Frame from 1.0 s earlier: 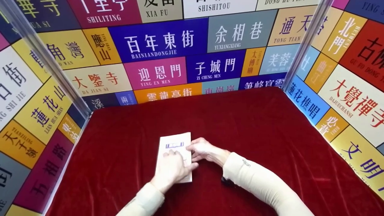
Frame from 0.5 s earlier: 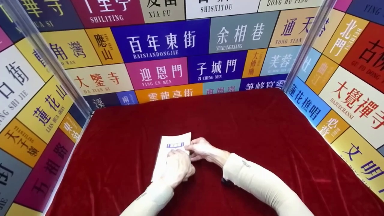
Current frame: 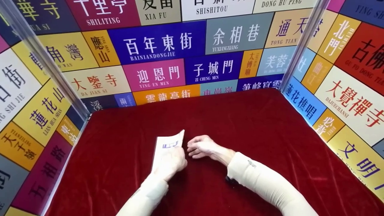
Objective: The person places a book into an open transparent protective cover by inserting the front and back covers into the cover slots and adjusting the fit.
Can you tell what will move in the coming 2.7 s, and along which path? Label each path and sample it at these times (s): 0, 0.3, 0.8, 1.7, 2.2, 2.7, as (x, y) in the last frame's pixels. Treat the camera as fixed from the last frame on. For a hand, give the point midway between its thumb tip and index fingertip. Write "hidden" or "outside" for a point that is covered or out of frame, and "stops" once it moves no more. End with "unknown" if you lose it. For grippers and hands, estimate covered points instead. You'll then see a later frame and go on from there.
paperback book with illustrated cover: (167, 153) (166, 143) (176, 142) (184, 133) (193, 133) hidden
left hand: (185, 157) (177, 148) (174, 136) (180, 129) (187, 134) unknown
right hand: (191, 143) (194, 142) (194, 141) (200, 130) (209, 127) unknown

